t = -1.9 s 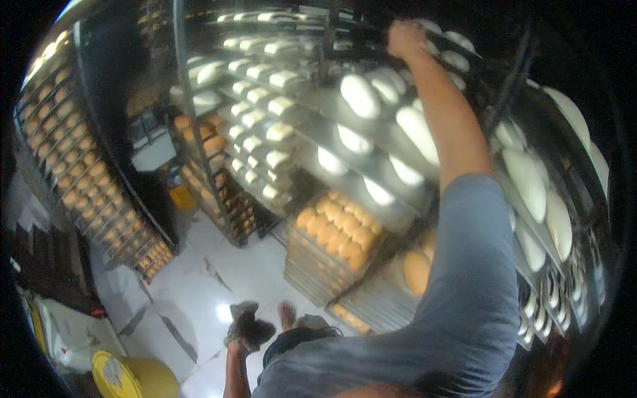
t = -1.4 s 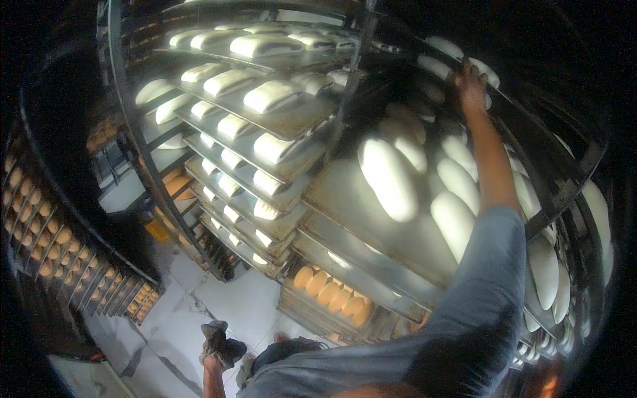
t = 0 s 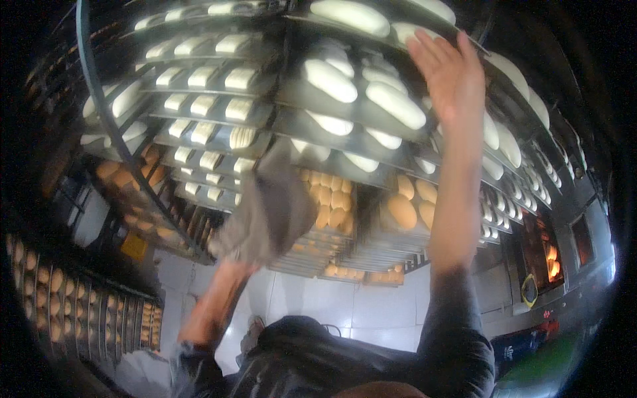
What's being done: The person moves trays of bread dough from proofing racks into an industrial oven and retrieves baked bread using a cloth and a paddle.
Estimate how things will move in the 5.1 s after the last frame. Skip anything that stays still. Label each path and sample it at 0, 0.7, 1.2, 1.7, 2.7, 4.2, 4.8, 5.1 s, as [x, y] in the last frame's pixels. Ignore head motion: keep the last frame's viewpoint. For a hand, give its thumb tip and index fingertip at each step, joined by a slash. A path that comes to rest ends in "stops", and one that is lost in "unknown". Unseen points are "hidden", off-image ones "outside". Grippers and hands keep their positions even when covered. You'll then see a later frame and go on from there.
gray-brown cloth: [267, 211] [343, 53] [292, 300] outside [507, 284] [489, 199] stops
metal tray of raw dough loaves: [423, 10] hidden hidden hidden [550, 286] [538, 226] stops
metal tray of raw dough loaves: [378, 28] [368, 29] [388, 116] [442, 291] [518, 257] [499, 199] [505, 198] [507, 196]
left hand: [282, 215]/[282, 200] [390, 24]/outside [411, 309]/[418, 238] outside/[440, 395] [517, 295]/[519, 284] [494, 205]/[491, 194] [496, 206]/[493, 195] [498, 210]/[495, 199]
right hand: [456, 40]/[435, 33] [469, 19]/[456, 8] unknown

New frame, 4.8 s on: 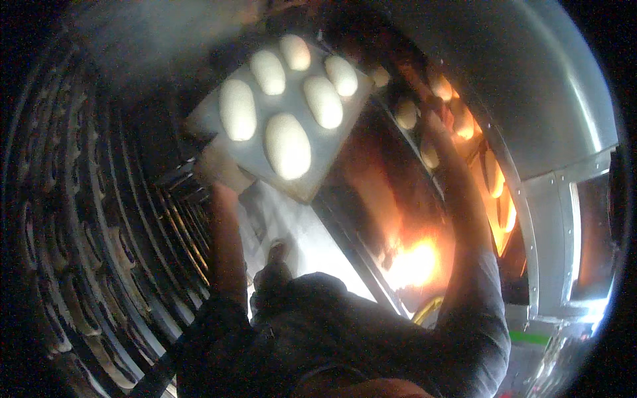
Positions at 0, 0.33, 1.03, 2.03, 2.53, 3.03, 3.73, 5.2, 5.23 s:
gray-brown cloth: [223, 167] [211, 175] [254, 85] [359, 47] [409, 116] [349, 234] [306, 348] [343, 372] [344, 373]
yellow-rimmed dark oven pad: [429, 311] [429, 311] [429, 311] [429, 311] [429, 311] [418, 320] [542, 338] [560, 319] [560, 319]
metal tray of raw dough loaves: [284, 109] [278, 105] [311, 58] [380, 35] [406, 64] [406, 64] [406, 64] hidden hidden
left hand: [250, 169]/[227, 147] [258, 178]/[239, 153] [280, 93]/[268, 71] [382, 51]/[375, 38] [436, 128]/[433, 113] [348, 224]/[349, 205] [306, 329]/[325, 325] [342, 361]/[358, 355] [342, 362]/[358, 355]
right hand: [421, 105]/[427, 107] [372, 130]/[368, 137] [365, 99]/[362, 94] [427, 270]/[435, 248] [437, 323]/[453, 298] [403, 340]/[430, 318] [543, 350]/[553, 346] [564, 331]/[573, 329] [565, 330]/[573, 329]

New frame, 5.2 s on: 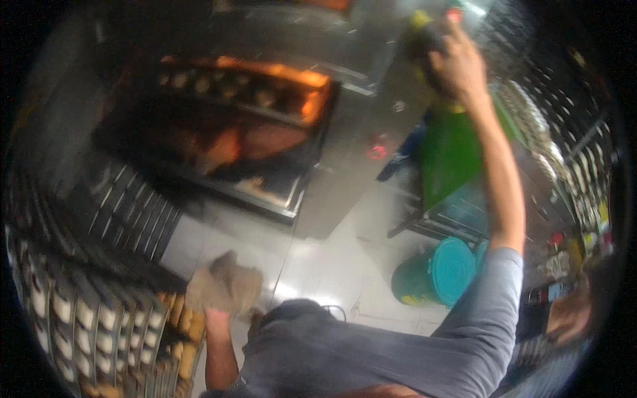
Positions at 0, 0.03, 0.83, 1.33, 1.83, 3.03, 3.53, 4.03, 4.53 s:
gray-brown cloth: [225, 286] [226, 286] [189, 215] [197, 99] [216, 93] [140, 184] [146, 225] [157, 240] [226, 306]
yellow-rimmed dark oven pad: [430, 58] [428, 58] [438, 68] [274, 182] [299, 120] [277, 120] [275, 136] [282, 142] [323, 201]
metal tray of six baked loaves: hidden hidden hidden [201, 77] [211, 80] [159, 133] [148, 172] [140, 193] [195, 282]
metal tray of six baked loaves: hidden hidden hidden [272, 86] [303, 103] [284, 100] [272, 111] [274, 116] [266, 161]
left hand: [206, 268]/[221, 257] [206, 269]/[222, 258] [176, 191]/[180, 184] [216, 88]/[211, 88] [234, 76]/[228, 77] [158, 180]/[148, 180] [164, 220]/[150, 220] [175, 229]/[163, 227] [240, 299]/[229, 298]
right hand: [437, 50]/[446, 36] [434, 48]/[443, 34] [441, 51]/[450, 40] [268, 168]/[280, 170] [312, 114]/[306, 116] [289, 109]/[287, 109] [286, 127]/[283, 122] [294, 131]/[288, 123] [331, 190]/[319, 181]

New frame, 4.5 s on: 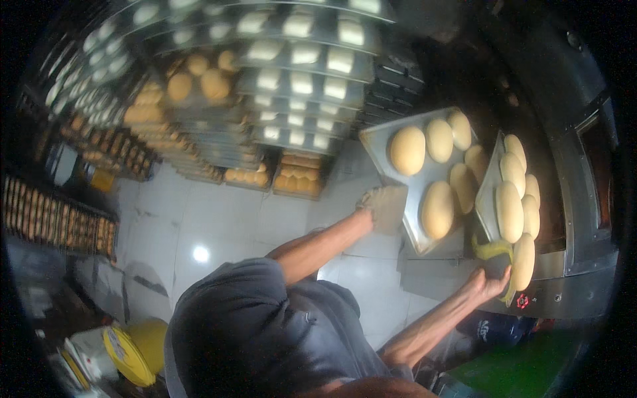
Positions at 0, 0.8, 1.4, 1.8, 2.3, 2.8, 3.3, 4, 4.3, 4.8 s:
gray-brown cloth: [384, 208] [182, 306] [155, 214] [152, 192] [201, 131] [194, 182] [209, 220] [239, 244] [251, 214] [255, 200]
yellow-rimmed dark oven pad: [495, 265] [458, 330] [428, 332] [415, 330] [372, 349] [318, 353] [263, 349] [278, 303] [290, 260] [296, 228]
metal tray of six baked loaves: [430, 174] [179, 254] [134, 163] [127, 144] [184, 78] [196, 74] stops
metal tray of six baked loaves: [512, 207] [485, 255] [449, 238] [433, 226] [401, 238] [328, 212] [264, 206] [276, 241] [292, 210] [297, 188]
left hand: [397, 220]/[393, 209] [201, 312]/[194, 301] [170, 211]/[160, 205] [163, 187]/[157, 182] [192, 125]/[197, 129] [186, 147]/[192, 142] [211, 218]/[218, 207] [245, 241]/[251, 247] [256, 206]/[262, 210] [260, 189]/[268, 192]
right hand: [510, 266]/[509, 255] [472, 334]/[476, 319] [443, 338]/[449, 319] [433, 333]/[440, 314] [391, 362]/[402, 341] [340, 364]/[349, 339] [278, 357]/[288, 335] [283, 301]/[290, 295] [295, 259]/[299, 255] [301, 224]/[305, 222]

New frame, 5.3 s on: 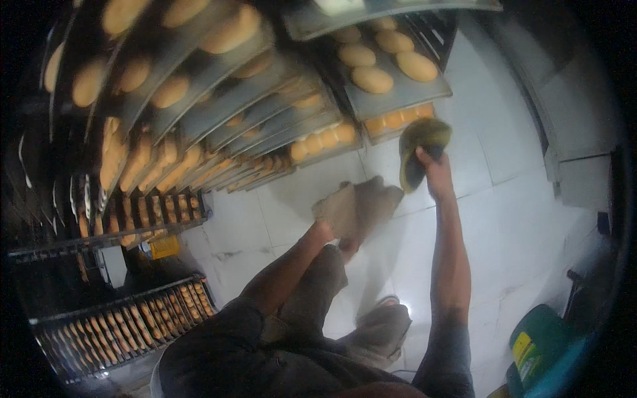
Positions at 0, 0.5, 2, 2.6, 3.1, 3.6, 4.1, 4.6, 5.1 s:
gray-brown cloth: [356, 209] [260, 272] [151, 219] [227, 340] [365, 251] [349, 161] [334, 203] [296, 210] [298, 257]
yellow-rimmed dark oven pad: [422, 151] [275, 126] [119, 175] outside [451, 337] [444, 218] [426, 160] [414, 135] [405, 214]
metal tray of six baked loaves: [90, 45] [90, 45] [86, 70] outside [458, 243] [421, 138] [413, 102] [404, 88] [397, 75]
left hand: [369, 214]/[372, 198] [288, 265]/[289, 237] [129, 213]/[143, 190] [239, 333]/[253, 309] [381, 263]/[384, 243] [356, 147]/[370, 145] [340, 221]/[344, 201] [302, 230]/[304, 211] [304, 272]/[304, 253]
right hand: [420, 148]/[419, 145] [303, 97]/[297, 87] [93, 130]/[112, 103] outside [465, 331]/[468, 317] [451, 202]/[451, 197] [432, 150]/[433, 151] [406, 128]/[422, 130] [407, 208]/[401, 208]

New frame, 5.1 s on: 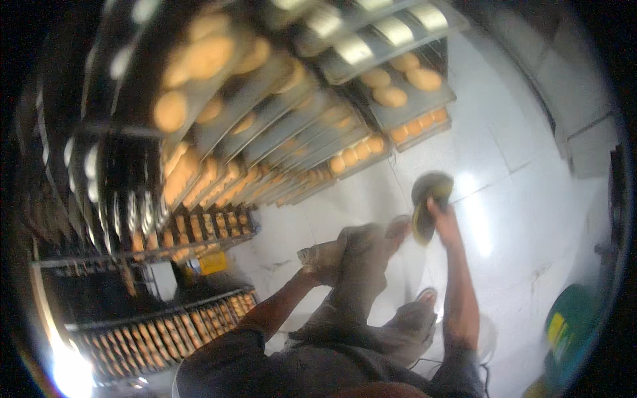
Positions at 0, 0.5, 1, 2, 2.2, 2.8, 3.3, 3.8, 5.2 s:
gray-brown cloth: [343, 255] [294, 313] [252, 281] [206, 329] [221, 392] [471, 397] hidden hidden hidden
yellow-rimmed dark oven pad: [430, 204] [301, 250] [176, 56] [225, 368] outside hidden hidden hidden hidden
metal tray of raw dough loaves: [142, 35] [142, 35] [142, 35] [106, 247] [116, 394] hidden hidden hidden hidden
left hand: [349, 268]/[348, 252] [312, 315]/[313, 293] [257, 289]/[262, 277] [220, 326]/[211, 305] outside/[226, 390] [518, 396]/[545, 381] unknown
right hand: [430, 198]/[427, 201] [313, 250]/[311, 210] [171, 22]/[165, 33] [202, 373]/[210, 336] outside unknown

